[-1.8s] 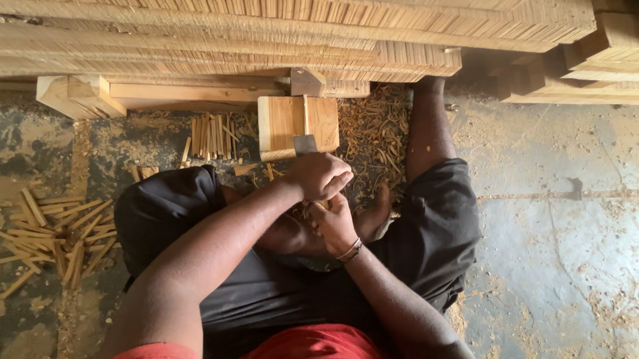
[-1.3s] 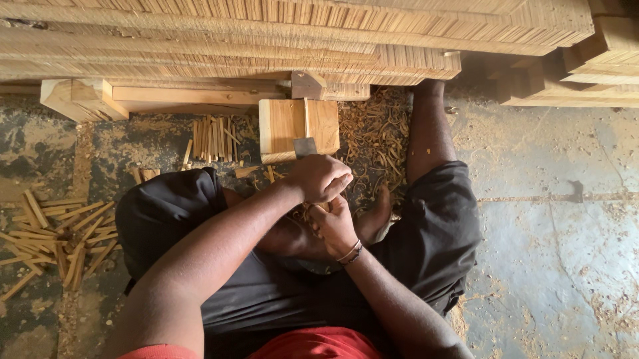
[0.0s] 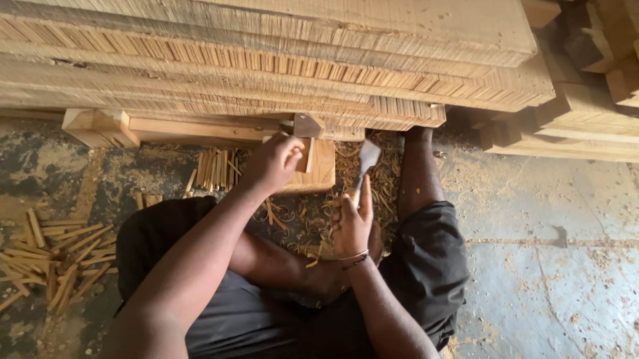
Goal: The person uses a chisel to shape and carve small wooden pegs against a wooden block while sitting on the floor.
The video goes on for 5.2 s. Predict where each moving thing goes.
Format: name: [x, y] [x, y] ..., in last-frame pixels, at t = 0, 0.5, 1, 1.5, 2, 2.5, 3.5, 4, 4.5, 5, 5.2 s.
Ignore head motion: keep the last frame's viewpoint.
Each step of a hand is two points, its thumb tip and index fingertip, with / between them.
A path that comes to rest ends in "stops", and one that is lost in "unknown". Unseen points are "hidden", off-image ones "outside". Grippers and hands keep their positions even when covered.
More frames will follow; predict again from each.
wide chisel with wooden handle: [359, 182] [334, 188] [325, 192] [324, 199] [310, 208] [311, 182] [344, 183] [334, 196] [310, 205] [310, 175] [312, 170]
left hand: [300, 151]/[297, 149] [296, 169]/[296, 172] [296, 169]/[295, 170] [306, 169]/[309, 160] [344, 219]/[335, 222] [343, 194]/[332, 186] [294, 166]/[293, 164] [310, 171]/[309, 163] [341, 211]/[332, 214] [343, 179]/[334, 182] [343, 169]/[336, 172]
right hand: [344, 199]/[367, 176] [322, 209]/[340, 183] [315, 215]/[331, 186] [315, 226]/[330, 196] [307, 243]/[309, 240] [304, 205]/[306, 201] [338, 202]/[342, 182] [326, 218]/[339, 190] [307, 236]/[309, 230] [308, 202]/[309, 201] [307, 195]/[308, 192]

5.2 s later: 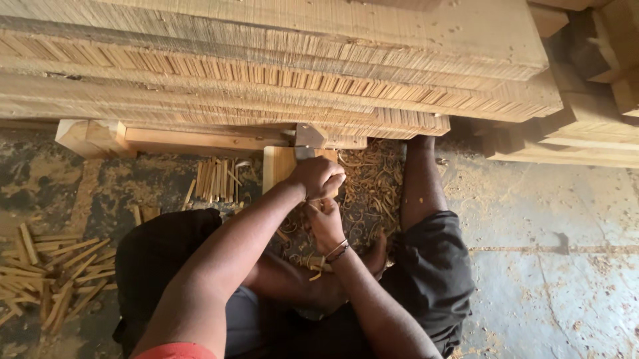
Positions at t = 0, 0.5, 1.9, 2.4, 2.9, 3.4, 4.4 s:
wide chisel with wooden handle: [312, 177] [315, 212] [351, 179] [332, 192] [324, 195] [309, 213] [306, 170]
left hand: [342, 176]/[335, 179] [349, 216]/[341, 219] [303, 141]/[305, 142] [300, 172]/[301, 163] [300, 173]/[297, 167] [340, 211]/[330, 216] [339, 160]/[337, 158]
right hand: [306, 202]/[307, 199] [313, 244]/[313, 241] [334, 204]/[352, 175] [322, 216]/[337, 187] [314, 219]/[328, 190] [305, 245]/[306, 231] [298, 197]/[300, 193]

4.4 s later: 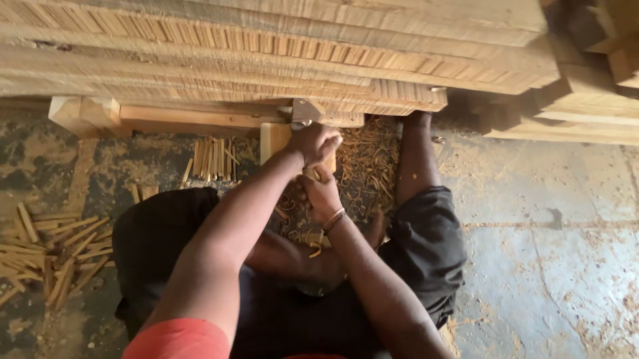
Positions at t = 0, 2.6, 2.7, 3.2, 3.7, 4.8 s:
wide chisel with wooden handle: [308, 154] [371, 125] [365, 140] [383, 175] [378, 192] [340, 196]
thin wooden peg: hidden hidden hidden hidden [319, 172] [319, 156]
left hand: [340, 144]/[338, 142] [374, 192]/[377, 179] [362, 196]/[366, 184] [328, 198]/[334, 190] [308, 158]/[310, 160] [318, 179]/[315, 157]
right hand: [300, 181]/[302, 177] [344, 145]/[346, 145] [342, 149]/[342, 150] [369, 182]/[363, 184] [371, 207]/[360, 210] [334, 228]/[346, 200]

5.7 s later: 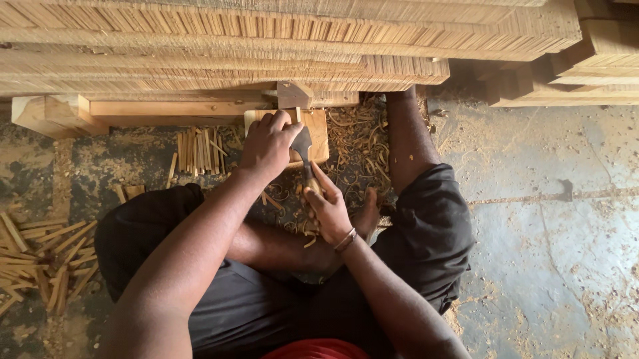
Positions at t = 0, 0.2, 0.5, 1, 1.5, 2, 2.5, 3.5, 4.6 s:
wide chisel with wooden handle: [307, 165] [305, 160] [306, 156] [301, 147] [336, 139] [311, 184] [302, 167] [346, 152] [305, 166]
thin wooden peg: [299, 118] [298, 114] [300, 113] [297, 121] [295, 130] [300, 125] [297, 114] [322, 152] [287, 130]
left hand: [285, 133]/[297, 125] [283, 131]/[296, 119] [286, 126]/[296, 113] [286, 124]/[295, 109] [270, 119]/[271, 115] [285, 130]/[297, 123] [291, 132]/[295, 121] [306, 144]/[304, 146] [280, 123]/[284, 121]
right hand: [306, 191]/[312, 163] [305, 184]/[312, 157] [304, 179]/[310, 153] [295, 167]/[305, 142] [324, 169]/[339, 138] [309, 211]/[317, 181] [300, 188]/[307, 161] [338, 172]/[350, 150] [304, 189]/[310, 163]

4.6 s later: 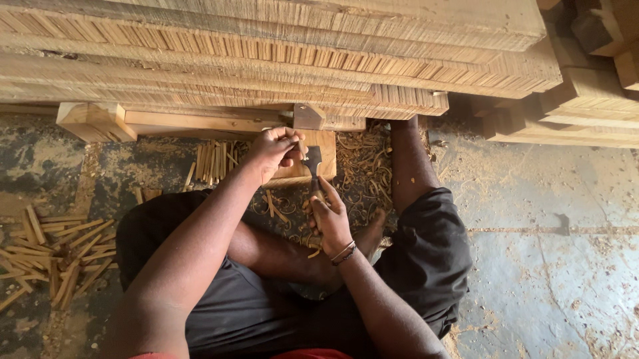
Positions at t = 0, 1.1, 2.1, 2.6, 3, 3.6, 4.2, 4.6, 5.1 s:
wide chisel with wooden handle: [315, 179] [321, 176] [295, 189] [282, 191] [279, 176] [308, 184] [354, 188] [339, 186] [345, 191]
thin wooden peg: hidden hidden hidden hidden hidden hidden [303, 165] [301, 177] [310, 152]
left hand: [295, 139]/[299, 138] [208, 140]/[206, 137] [84, 198]/[85, 192] [8, 272]/[6, 261] [45, 267]/[43, 253] unknown
right hand: [312, 200]/[320, 178] [322, 197]/[325, 175] [297, 208]/[294, 201] [284, 205]/[279, 199] [287, 195]/[281, 189] [303, 208]/[305, 192] [340, 208]/[349, 193] [335, 207]/[340, 193] [341, 209]/[344, 197]

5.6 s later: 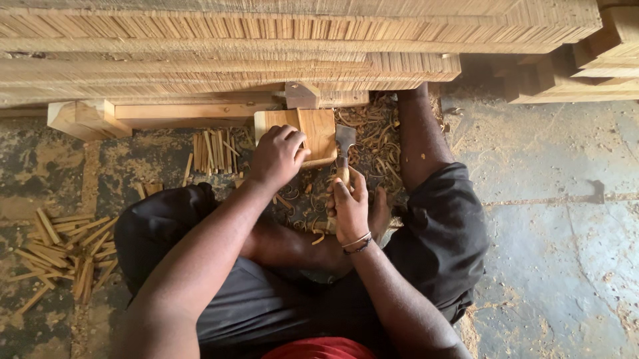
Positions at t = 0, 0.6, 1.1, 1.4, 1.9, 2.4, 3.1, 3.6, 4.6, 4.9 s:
wide chisel with wooden handle: [342, 162] [331, 172] [316, 184] [312, 179] [316, 146] [359, 148] [344, 159] [345, 159] [330, 169] [322, 180]
thin wooden peg: [301, 124] [304, 122] [302, 124] [302, 124] [302, 124] [302, 124] [302, 124] [306, 139] [304, 121] [305, 125]
left hand: [307, 152]/[300, 140] [309, 148]/[305, 134] [351, 195]/[340, 199] [349, 185]/[342, 188] [352, 138]/[341, 145] [288, 112]/[288, 94] [317, 163]/[303, 161] [289, 144]/[287, 147] [305, 142]/[300, 138] [345, 183]/[339, 184]
right hand: [336, 182]/[341, 169] [329, 198]/[334, 185] [315, 219]/[315, 215] [313, 212]/[312, 208] [313, 168]/[313, 169] [342, 176]/[364, 152] [336, 177]/[352, 155] [335, 180]/[352, 157] [323, 191]/[337, 166] [317, 212]/[323, 192]

